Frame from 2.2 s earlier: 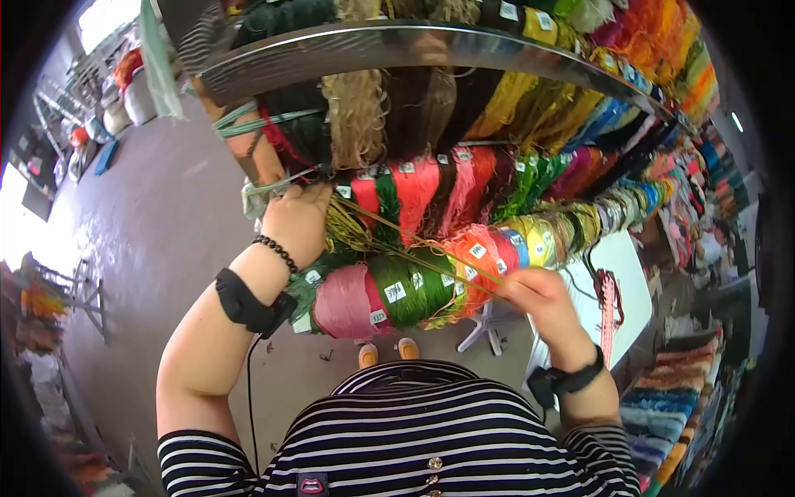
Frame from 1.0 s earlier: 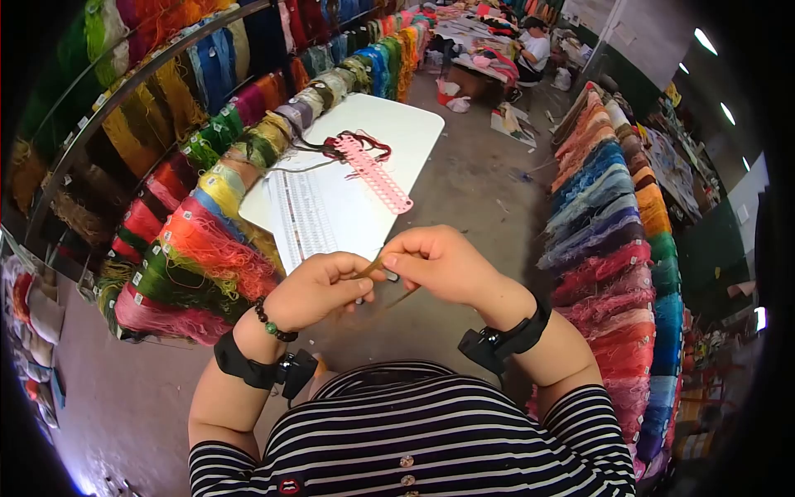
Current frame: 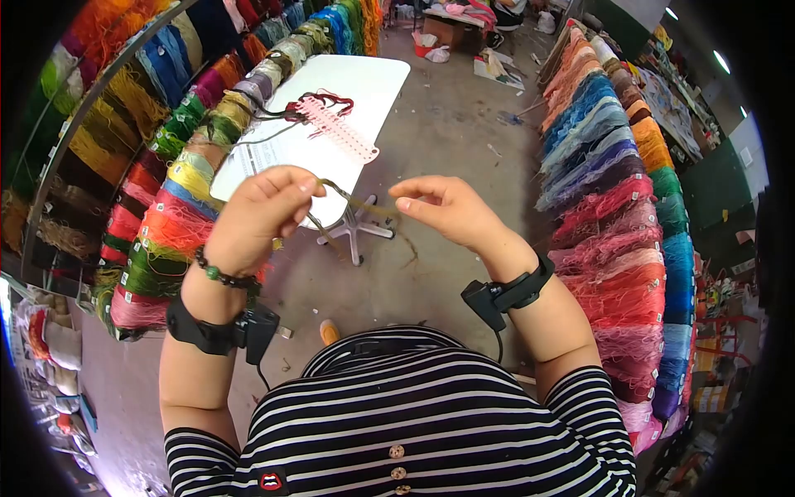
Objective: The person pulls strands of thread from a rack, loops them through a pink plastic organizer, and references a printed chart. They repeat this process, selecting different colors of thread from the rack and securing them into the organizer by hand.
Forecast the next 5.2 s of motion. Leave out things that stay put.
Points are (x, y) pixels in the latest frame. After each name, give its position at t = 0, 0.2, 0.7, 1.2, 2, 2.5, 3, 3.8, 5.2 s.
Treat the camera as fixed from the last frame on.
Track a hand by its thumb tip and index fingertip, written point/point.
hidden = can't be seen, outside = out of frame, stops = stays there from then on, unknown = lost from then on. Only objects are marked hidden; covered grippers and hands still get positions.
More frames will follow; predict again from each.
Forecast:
pink plastic thread organizer: (338, 129) (338, 129) (338, 129) (338, 129) (340, 136) (343, 144) (337, 138) (330, 115) (332, 121)
olive thread bundle: (344, 199) (359, 217) (347, 218) (341, 184) (318, 115) (320, 126) (325, 99) (301, 89) (224, 124)
left hand: (312, 181)/(322, 194) (350, 208)/(358, 218) (335, 222)/(353, 217) (333, 188)/(341, 192) (294, 151)/(305, 157) (312, 139)/(320, 145) (291, 101)/(300, 106) (298, 90)/(305, 86) (197, 115)/(214, 110)
right hand: (404, 203)/(397, 197) (367, 207)/(351, 180) (359, 210)/(351, 181) (351, 127)/(344, 135) (318, 106)/(320, 111) (318, 115)/(322, 123) (321, 89)/(319, 95) (311, 89)/(303, 94) (220, 106)/(219, 116)

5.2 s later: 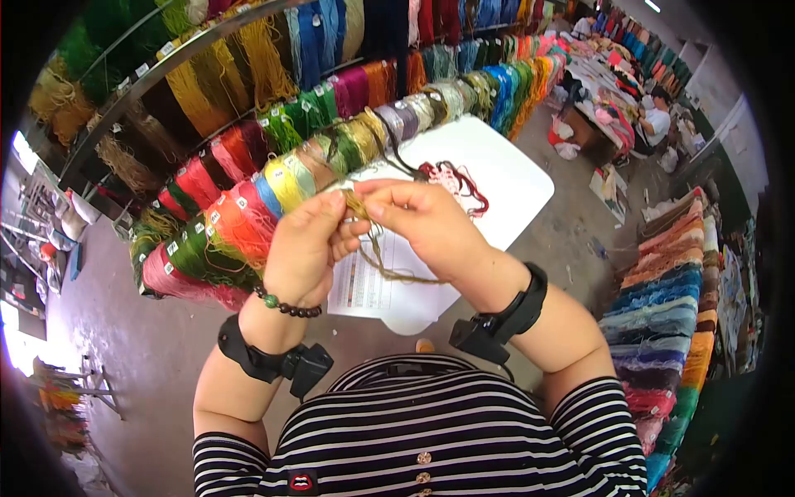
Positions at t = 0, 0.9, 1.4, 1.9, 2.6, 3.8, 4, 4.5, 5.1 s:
pink plastic thread organizer: (447, 186) (447, 186) (447, 186) (490, 194) (480, 198) (462, 218) (460, 223) (449, 197) (449, 197)
olive thread bundle: (365, 234) (538, 188) (586, 226) hidden hidden hidden hidden hidden (139, 291)
olive thread strand: hidden (324, 244) (379, 219) (415, 204) (383, 215) (415, 192) (374, 187) (358, 189) hidden
left hand: (335, 194)/(359, 197) (219, 233)/(228, 229) (132, 342)/(134, 335) (412, 193)/(419, 197) (445, 200)/(439, 191) (393, 171)/(399, 173) (276, 158)/(284, 153) (307, 308)/(322, 319) (47, 351)/(54, 345)
right hand: (371, 208)/(363, 216) (593, 138)/(580, 136) (692, 144)/(690, 146) (461, 197)/(463, 206) (454, 196)/(455, 205) (455, 198)/(451, 198) (457, 200)/(451, 196) (372, 283)/(331, 235) (132, 267)/(148, 279)

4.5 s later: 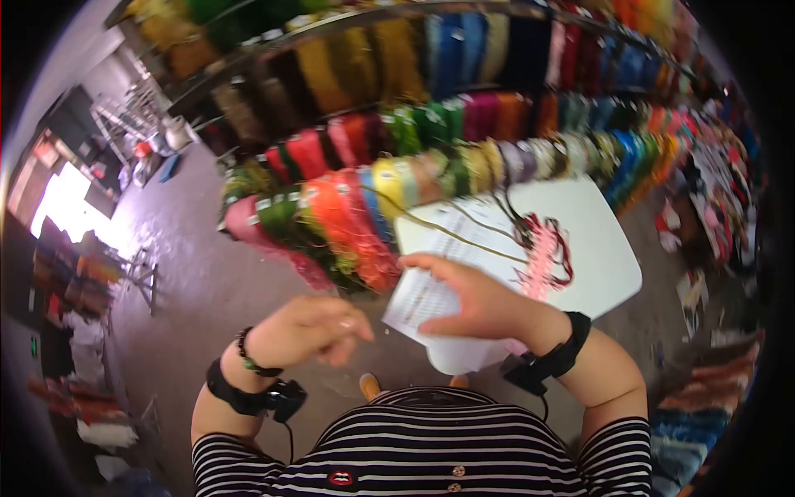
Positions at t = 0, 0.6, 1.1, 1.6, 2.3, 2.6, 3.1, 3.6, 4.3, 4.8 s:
olive thread bundle: hidden (213, 237) (236, 158) (224, 157) (207, 156) (206, 136) (224, 150) (237, 161) (247, 167) (253, 176)
left hand: (354, 324)/(364, 336) (104, 242)/(113, 240) (118, 192)/(124, 187) (201, 151)/(211, 152) (194, 155)/(201, 157) (204, 170)/(210, 175) (222, 185)/(227, 191) (231, 189)/(233, 190) (271, 195)/(279, 193) (186, 197)/(196, 182)
right hand: (423, 326)/(406, 264) (213, 215)/(225, 231) (237, 142)/(238, 146) (214, 159)/(216, 153) (211, 149)/(215, 151) (205, 104)/(206, 111) (221, 126)/(227, 131) (237, 151)/(242, 153) (241, 166)/(243, 166) (256, 178)/(258, 173)

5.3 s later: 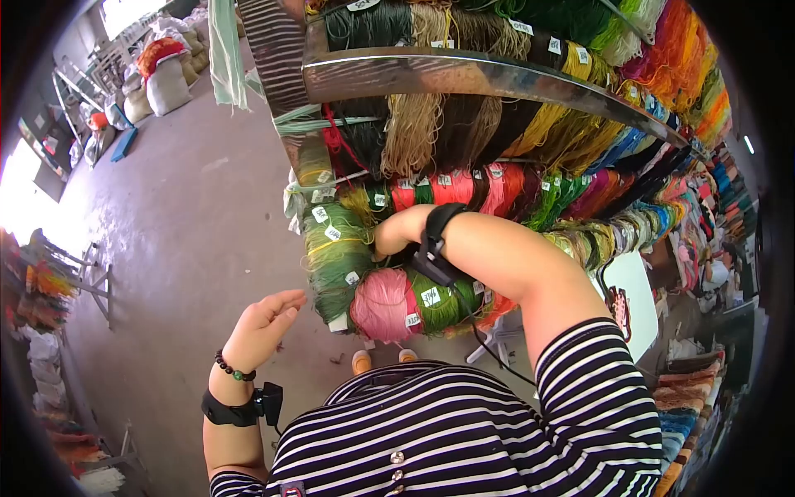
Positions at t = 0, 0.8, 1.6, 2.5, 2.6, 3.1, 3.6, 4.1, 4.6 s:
pink plastic thread organizer: (619, 311) (619, 311) hidden (619, 345) (618, 342) (619, 345) (622, 343) (629, 341) (646, 357)
left hand: (292, 313)/(299, 294) (288, 285)/(297, 273) (265, 275)/(275, 266) (555, 348)/(550, 342) (551, 348)/(547, 342) (567, 351)/(574, 345) (569, 348)/(578, 334) (582, 341)/(588, 326) (491, 243)/(485, 230)
right hand: (377, 257)/(383, 246) (374, 215)/(372, 214) (605, 267)/(593, 262) (618, 367)/(623, 357) (616, 367)/(620, 357) (615, 365)/(617, 355) (615, 365)/(617, 355) (618, 365)/(620, 355) (636, 303)/(632, 293)

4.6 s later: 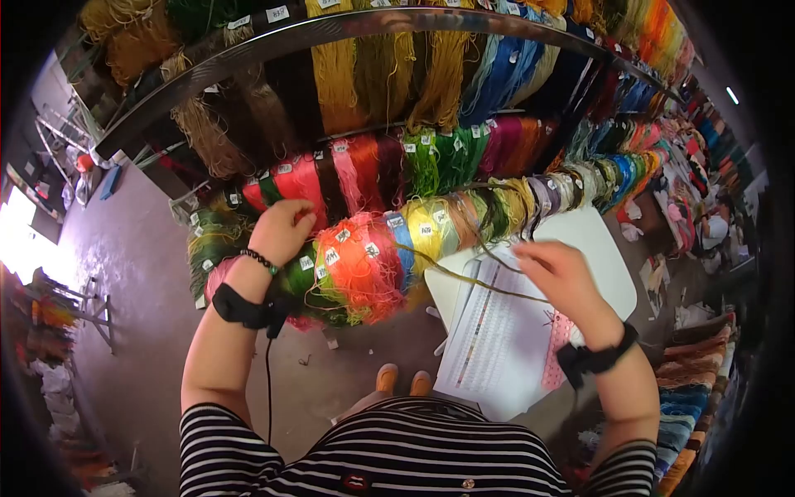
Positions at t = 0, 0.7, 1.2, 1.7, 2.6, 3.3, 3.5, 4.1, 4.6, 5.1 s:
pink plastic thread organizer: (558, 342) hidden hidden hidden (574, 331) (578, 330) (578, 330) (576, 328) stops
thin coral thread strand: hidden (364, 179) (367, 177) (400, 178) (563, 316) (553, 310) (553, 311) stops
left hand: (311, 216)/(309, 205) (319, 232)/(316, 223) (320, 233)/(318, 224) (320, 233)/(319, 224) (557, 310)/(559, 311) (569, 310)/(568, 299) (571, 312)/(567, 296) (567, 311)/(564, 293) stops
right hand: (525, 263)/(519, 250) (351, 174)/(362, 172) (357, 172)/(367, 173) (412, 153)/(406, 150) (587, 320)/(580, 318) (579, 312)/(574, 322) (579, 312)/(575, 321) (578, 314)/(575, 321) (577, 311)/(575, 324) (571, 315)/(571, 324)

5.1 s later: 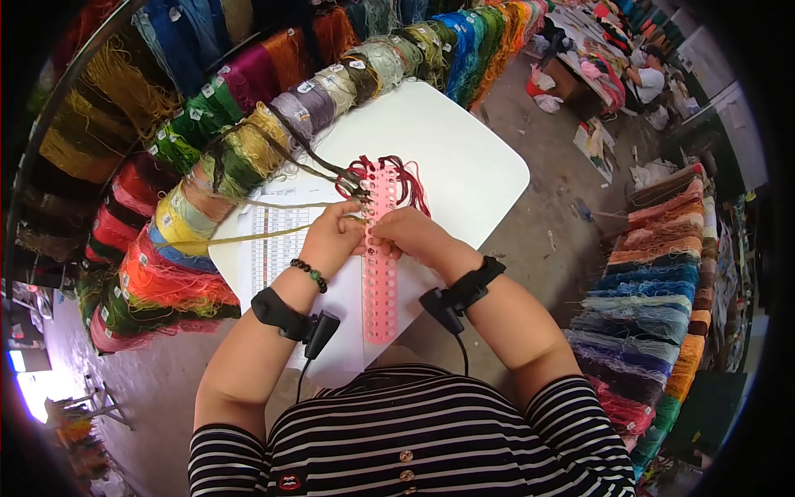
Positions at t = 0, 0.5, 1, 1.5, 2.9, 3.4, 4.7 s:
thin coral thread strand: (365, 232) (360, 230) (374, 231) (265, 215) (273, 218) stops
left hand: (361, 231)/(358, 209) (346, 226)/(347, 200) (370, 233)/(374, 214) (122, 211)/(128, 200) (245, 309)/(246, 319) (246, 309)/(247, 320) (235, 310)/(238, 311)
right hand: (374, 232)/(379, 245) (377, 228)/(379, 236) (386, 226)/(381, 227) (387, 233)/(378, 229) (383, 275)/(388, 251) stops

